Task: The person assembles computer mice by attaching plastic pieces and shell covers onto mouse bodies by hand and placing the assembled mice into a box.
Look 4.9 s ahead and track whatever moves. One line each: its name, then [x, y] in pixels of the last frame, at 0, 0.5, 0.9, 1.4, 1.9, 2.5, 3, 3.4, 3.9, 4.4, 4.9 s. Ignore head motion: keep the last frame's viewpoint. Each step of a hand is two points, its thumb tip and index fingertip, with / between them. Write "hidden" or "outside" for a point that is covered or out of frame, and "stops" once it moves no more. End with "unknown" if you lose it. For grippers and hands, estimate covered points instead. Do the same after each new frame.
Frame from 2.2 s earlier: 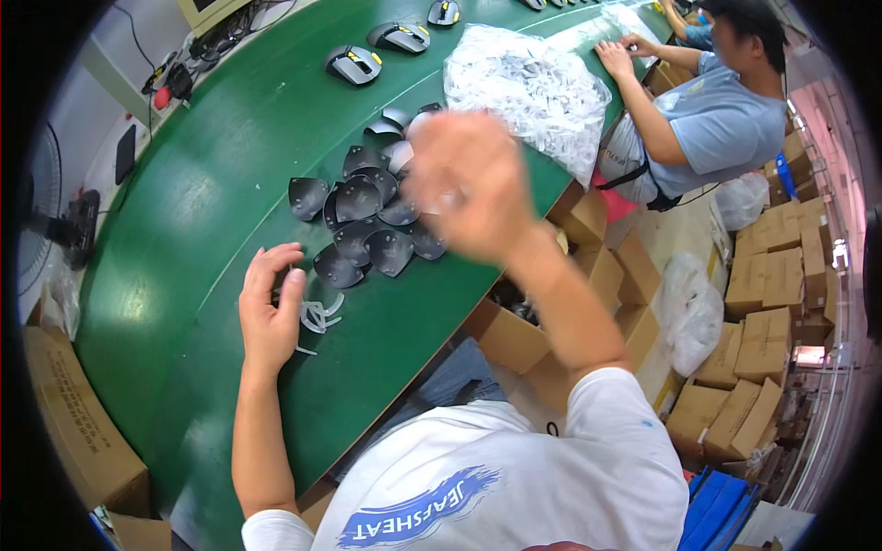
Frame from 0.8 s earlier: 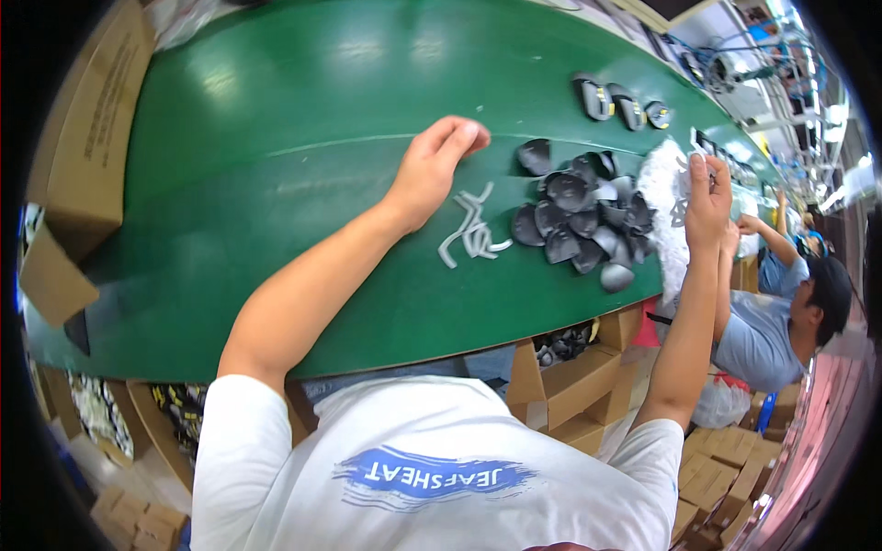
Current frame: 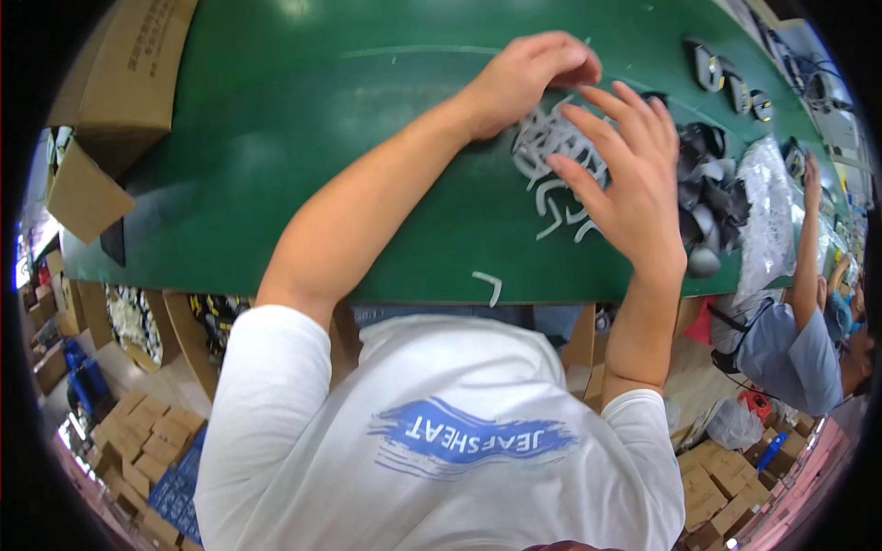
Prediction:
grey and yellow mouse: [704, 66] [704, 66] [704, 66] [673, 44] [650, 9] outside [128, 152] [236, 403] hidden hidden hidden
grey and yellow mouse: [737, 92] [737, 92] [737, 92] [737, 92] [706, 49] outside [146, 97] [238, 379] hidden hidden hidden
grey and yellow mouse: [761, 105] [761, 105] [761, 105] [761, 105] [761, 105] [761, 105] [761, 105] [761, 105] [761, 105] [740, 95] [752, 119]
grey and yellow mouse: hidden [791, 143] [791, 143] [791, 143] [791, 143] [791, 143] [791, 143] [791, 143] [791, 143] [791, 143] [766, 100]
left hand: [575, 57]/[593, 74] [596, 111]/[610, 118] [698, 74]/[688, 57] [739, 102]/[717, 42] [696, 69]/[671, 13] outside [151, 155]/[124, 121] [247, 405]/[229, 407] [200, 390]/[177, 386] [292, 177]/[295, 133] [276, 187]/[279, 141]
right hand: [555, 168]/[564, 116] [523, 248]/[509, 229] [527, 239]/[522, 218] [519, 245]/[513, 223] [512, 252]/[506, 235] [529, 234]/[530, 223] [559, 210]/[553, 199] [572, 196]/[566, 183] [549, 231]/[544, 222] [742, 85]/[753, 86] [744, 103]/[763, 99]

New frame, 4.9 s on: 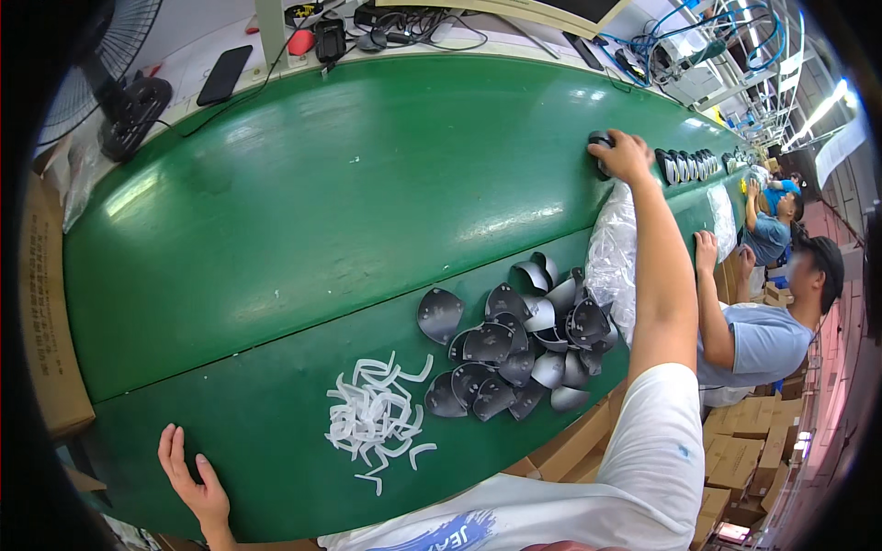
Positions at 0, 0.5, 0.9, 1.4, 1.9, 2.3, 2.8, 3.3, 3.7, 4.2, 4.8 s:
grey and yellow mouse: [601, 154] [554, 136] [354, 272] outside hidden hidden hidden hidden hidden hidden hidden
grey and yellow mouse: [606, 142] [562, 114] [210, 334] outside hidden hidden hidden hidden hidden hidden hidden
handful of white plastic strips: hidden hidden hidden hidden hidden hidden hidden hidden [627, 230] [695, 228] [367, 396]
left hand: [192, 461]/[175, 429] [197, 455]/[186, 428] [219, 449]/[200, 427] [309, 550]/[281, 544] outside [223, 534]/[208, 532] [301, 454]/[305, 440] [289, 451]/[283, 430] [294, 452]/[286, 429] [303, 452]/[299, 430] [316, 451]/[311, 431]
right hand: [584, 150]/[606, 128] [549, 156]/[558, 122] [337, 368]/[260, 335] outside outside/[257, 542] outside [661, 319]/[659, 307] [608, 220]/[632, 201] [619, 223]/[635, 216] [700, 219]/[693, 215] [361, 402]/[360, 384]

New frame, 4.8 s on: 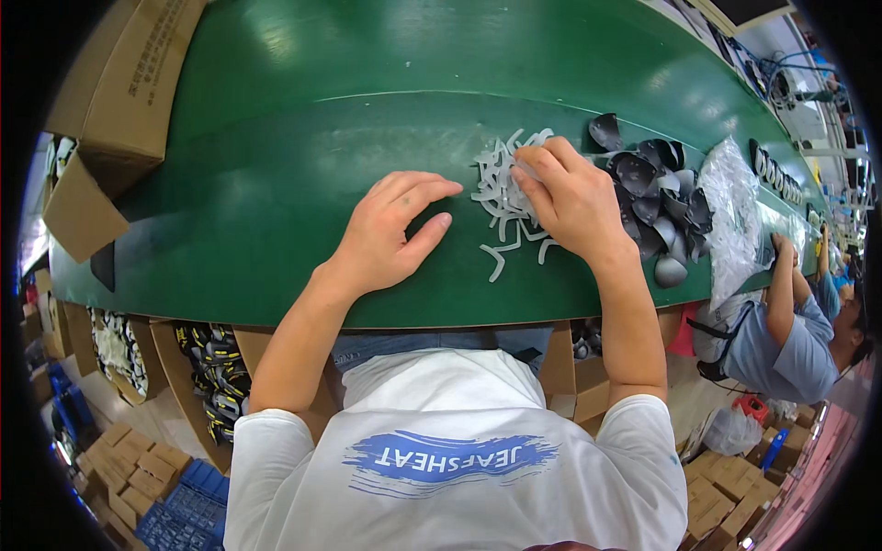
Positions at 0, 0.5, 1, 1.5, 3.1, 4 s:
left hand: [439, 219]/[451, 189] [438, 211]/[451, 193] [477, 127]/[489, 120] [481, 132]/[490, 124] [484, 136]/[497, 125] [486, 141]/[496, 130]
right hand: [517, 175]/[522, 158] [526, 187]/[520, 163] [518, 166]/[520, 153] [518, 189]/[543, 178] [528, 146]/[522, 123] [516, 159]/[531, 152]

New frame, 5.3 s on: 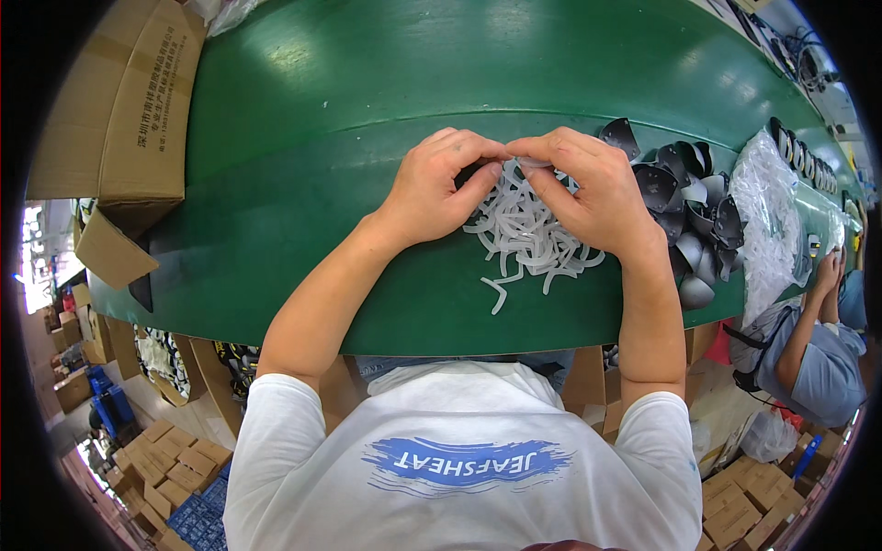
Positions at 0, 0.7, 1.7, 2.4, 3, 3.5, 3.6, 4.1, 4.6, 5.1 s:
right hand: [533, 168]/[512, 150] [533, 167]/[513, 149] [525, 173]/[515, 156] [525, 175]/[517, 158] [523, 174]/[517, 156] [521, 176]/[521, 159] [521, 177]/[521, 159] [522, 178]/[519, 159] [522, 178]/[519, 163] [516, 190]/[513, 167]

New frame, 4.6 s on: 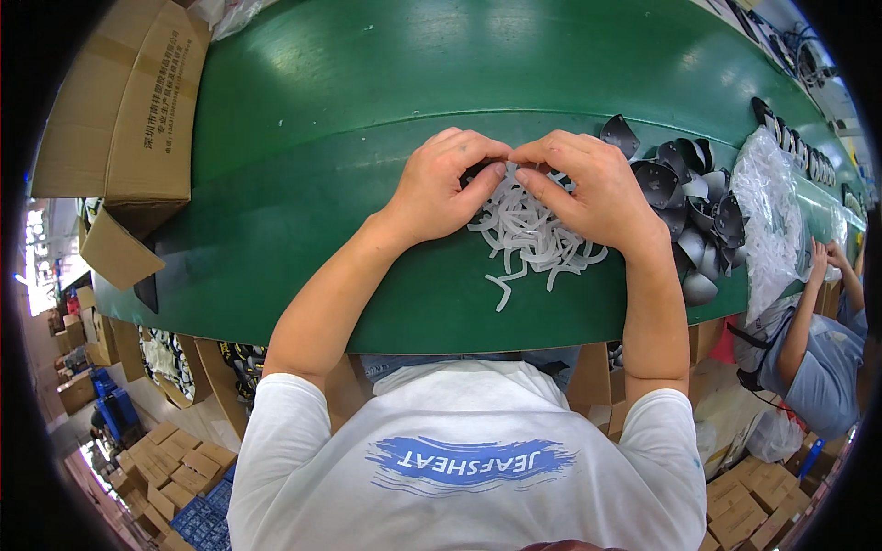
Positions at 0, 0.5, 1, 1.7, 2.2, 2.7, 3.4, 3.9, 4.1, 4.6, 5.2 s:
mouse body without back cover: [761, 109] [761, 109] [761, 109] [761, 109] [761, 109] [761, 109] [761, 109] [761, 109] [761, 109] [749, 104] [555, 103]
handful of white plastic strips: hidden hidden hidden hidden hidden [793, 216] [545, 176] [534, 206] hidden hidden hidden
right hand: [525, 176]/[522, 162] [520, 188]/[517, 166] [616, 142]/[611, 122] [758, 204]/[774, 193] [770, 199]/[772, 202] [802, 202]/[798, 195] [543, 172]/[550, 163] [529, 204]/[533, 162] [528, 218]/[529, 175] [737, 79]/[753, 90] [524, 134]/[505, 81]

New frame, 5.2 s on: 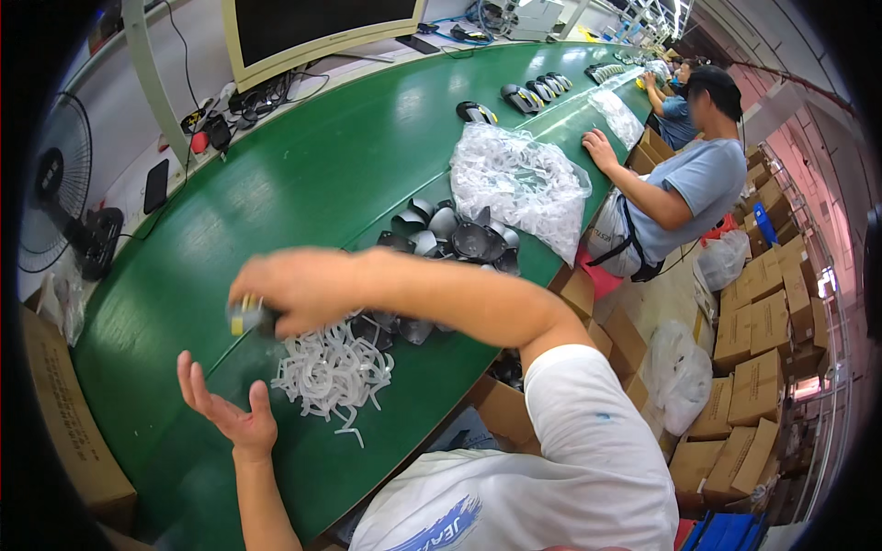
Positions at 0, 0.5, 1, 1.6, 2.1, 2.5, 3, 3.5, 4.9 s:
mouse body without back cover: [256, 315] [265, 499] [311, 476] [306, 477] [305, 481] [303, 488] [302, 484] [302, 483] [297, 474]
curved white plastic strip: hidden hidden hidden [338, 442] [314, 468] [321, 466] [322, 459] [320, 467] hidden
left hand: [250, 381]/[200, 355] [283, 500]/[237, 475] [318, 480]/[284, 458] [340, 483]/[286, 452] [336, 481]/[278, 450] [336, 479]/[272, 448] [339, 480]/[277, 445] [339, 486]/[277, 446] [370, 509]/[315, 480]
right hand: [283, 323]/[246, 299] [342, 445]/[311, 429] [332, 395]/[338, 388] [348, 453]/[353, 447] [335, 473]/[302, 461] [348, 470]/[307, 463] [361, 453]/[316, 465] [358, 452]/[327, 466] [446, 341]/[430, 319]

